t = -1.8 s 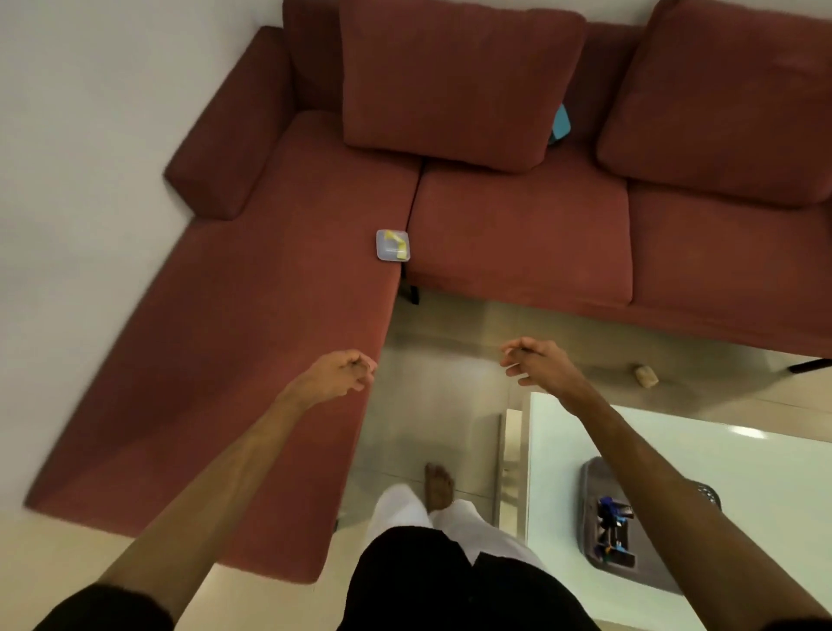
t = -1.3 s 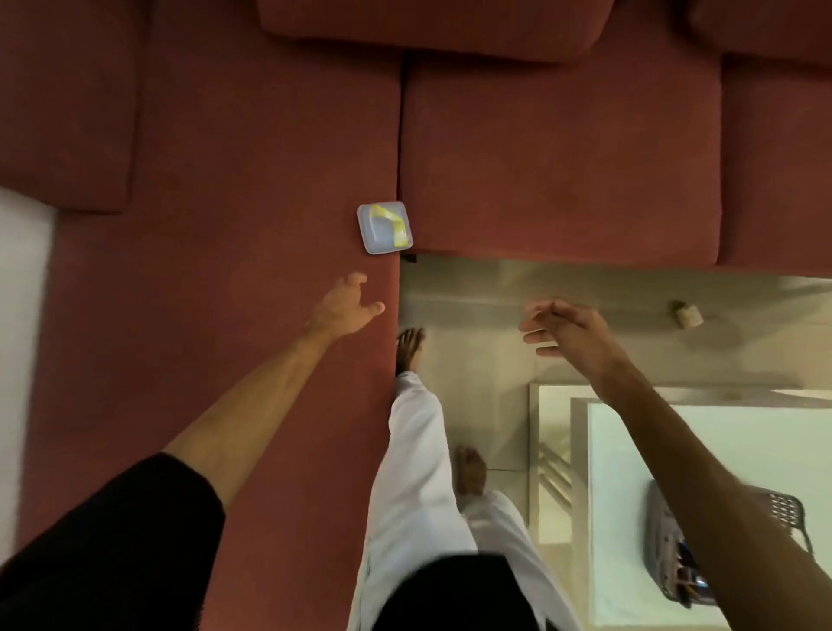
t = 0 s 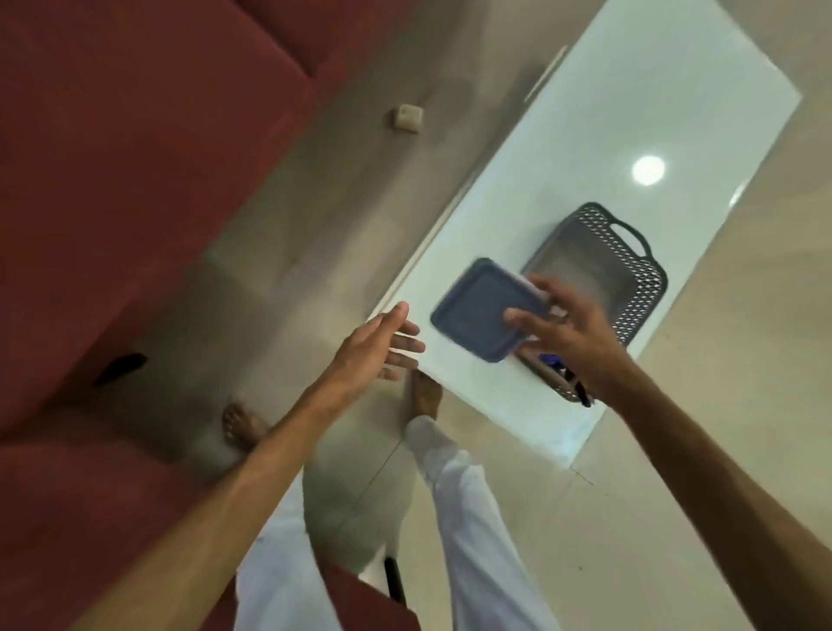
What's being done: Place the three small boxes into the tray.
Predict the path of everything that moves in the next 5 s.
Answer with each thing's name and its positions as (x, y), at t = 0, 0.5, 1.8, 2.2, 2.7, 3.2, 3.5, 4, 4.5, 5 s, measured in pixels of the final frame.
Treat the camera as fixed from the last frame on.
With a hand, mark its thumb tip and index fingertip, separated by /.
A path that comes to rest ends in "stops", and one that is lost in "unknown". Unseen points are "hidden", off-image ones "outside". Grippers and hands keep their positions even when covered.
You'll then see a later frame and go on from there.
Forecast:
square box with gray-blue lid: (489, 310) (575, 269) hidden hidden hidden (556, 258) stops
blue box with white lid: outside outside outside outside outside (247, 50) (531, 224) (560, 291) (527, 314) (525, 311)
left hand: (412, 302)/(427, 330) (455, 236)/(453, 256) outside outside outside (269, 9)/(288, 72) (468, 184)/(450, 239) (525, 281)/(500, 291) (500, 303)/(487, 304) (413, 222)/(405, 232)
right hand: (531, 314)/(534, 287) (604, 282)/(609, 271) outside outside outside (271, 61)/(298, 43) (537, 229)/(560, 212) (569, 285)/(577, 270) (544, 308)/(548, 289) (569, 247)/(578, 230)

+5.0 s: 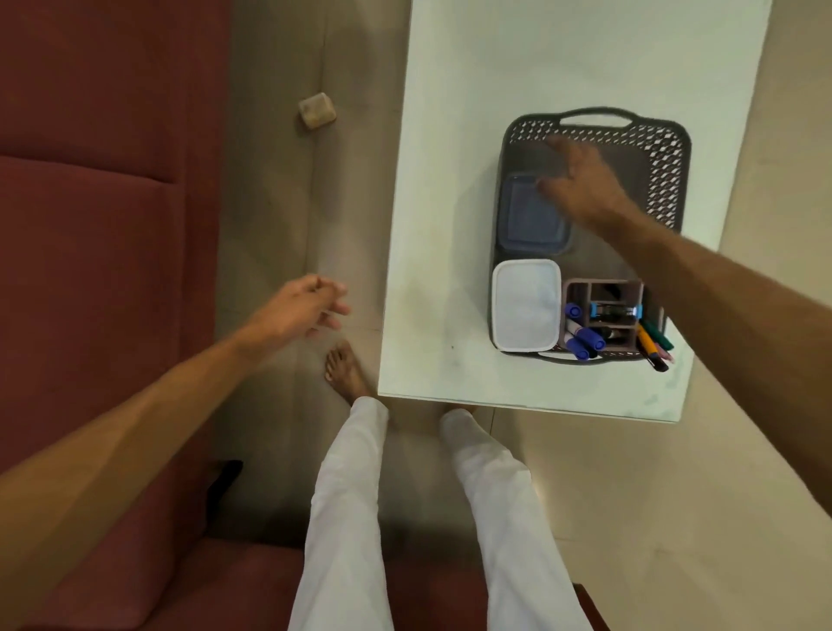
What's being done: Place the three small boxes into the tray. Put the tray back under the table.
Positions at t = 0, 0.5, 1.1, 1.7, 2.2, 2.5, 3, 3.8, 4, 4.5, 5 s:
square box with gray-blue lid: (533, 215) (533, 215) (533, 215) (533, 215) (533, 215) (533, 215) (533, 215) (533, 215) (533, 215) (564, 249) (672, 324)
blue box with white lid: (526, 304) (526, 304) (526, 304) (526, 304) (526, 304) (526, 304) (526, 304) (526, 304) (526, 304) (536, 325) (635, 397)
small box with pink lid: (317, 111) (317, 111) (317, 111) (328, 132) (355, 128) (544, 188) (568, 157) (537, 159) (537, 159) (581, 183) (691, 263)
gray perforated tray with pen organizer: (589, 237) (589, 237) (589, 237) (589, 237) (589, 237) (589, 237) (589, 237) (589, 237) (589, 237) (588, 267) (680, 344)
left hand: (340, 284)/(344, 292) (332, 234)/(331, 243) (306, 128)/(296, 99) (327, 123)/(319, 126) (359, 101)/(376, 128) (473, 178)/(460, 195) (481, 205)/(490, 185) (424, 262)/(421, 264) (443, 330)/(447, 336) (552, 389)/(563, 376) (666, 458)/(657, 444)
right hand: (542, 194)/(548, 156) (481, 125)/(473, 107) (368, 88)/(371, 80) (318, 99)/(321, 85) (375, 124)/(395, 89) (565, 189)/(571, 176) (590, 169)/(584, 175) (702, 91)/(678, 91) (623, 119)/(608, 102) (676, 178)/(648, 163) (784, 252)/(770, 256)

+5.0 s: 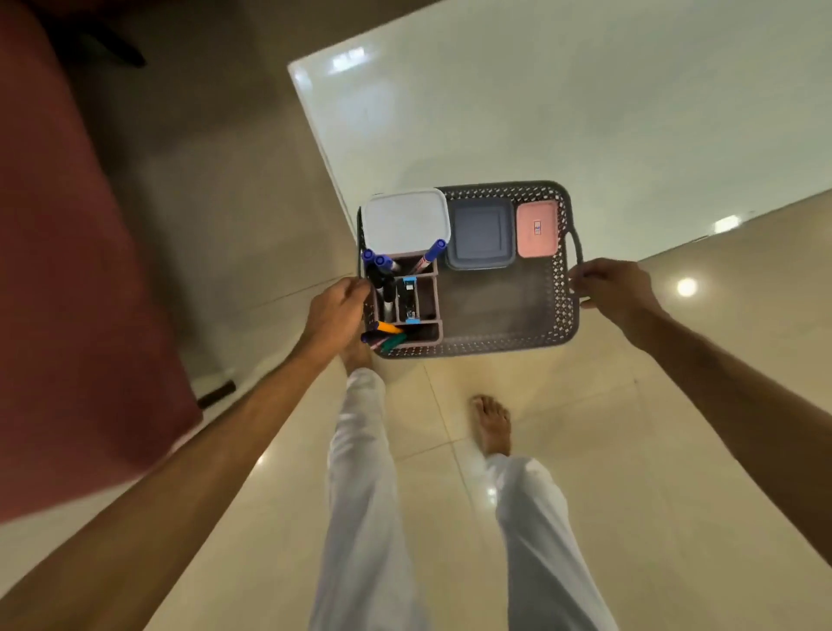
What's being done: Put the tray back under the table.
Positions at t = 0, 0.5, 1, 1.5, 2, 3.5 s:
square box with gray-blue lid: (481, 233) (500, 422) (535, 461) (522, 358) (502, 306) (487, 271)
blue box with white lid: (406, 221) (428, 449) (479, 476) (484, 365) (462, 309) (446, 274)
small box with pink lid: (537, 228) (552, 395) (576, 437) (550, 338) (529, 282) (512, 241)
gray perforated tray with pen organizer: (468, 269) (499, 449) (529, 476) (511, 366) (496, 311) (482, 272)
left hand: (367, 289)/(374, 299) (402, 497)/(411, 496) (443, 500)/(460, 507) (449, 386)/(462, 387) (434, 336)/(447, 335) (434, 310)/(425, 301)
right hand: (579, 292)/(571, 282) (609, 436)/(598, 429) (614, 460)/(606, 454) (577, 348)/(573, 343) (554, 287)/(552, 285) (548, 266)/(542, 258)

